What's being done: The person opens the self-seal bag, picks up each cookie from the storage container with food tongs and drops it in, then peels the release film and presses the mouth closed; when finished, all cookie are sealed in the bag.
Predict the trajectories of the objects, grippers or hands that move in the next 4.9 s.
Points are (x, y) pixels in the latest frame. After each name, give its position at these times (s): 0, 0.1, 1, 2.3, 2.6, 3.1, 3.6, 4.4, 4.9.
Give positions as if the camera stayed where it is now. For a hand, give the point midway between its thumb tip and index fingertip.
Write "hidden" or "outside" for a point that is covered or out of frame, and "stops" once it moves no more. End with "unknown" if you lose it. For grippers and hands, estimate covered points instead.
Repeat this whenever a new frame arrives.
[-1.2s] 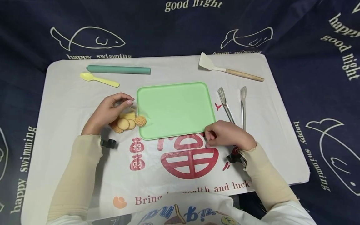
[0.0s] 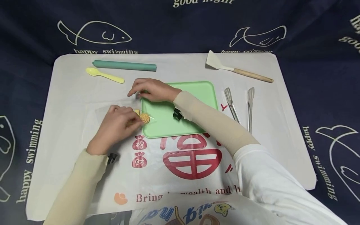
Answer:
clear self-seal bag of cookies: (128, 112) (129, 112) (138, 93) (185, 92) (183, 92) (181, 87) (181, 94) (182, 97) (164, 105)
left hand: (143, 122) (145, 127) (124, 95) (154, 73) (157, 75) (158, 73) (160, 78) (161, 79) (138, 102)
right hand: (136, 96) (136, 97) (162, 78) (216, 71) (214, 70) (212, 73) (210, 74) (211, 75) (190, 89)

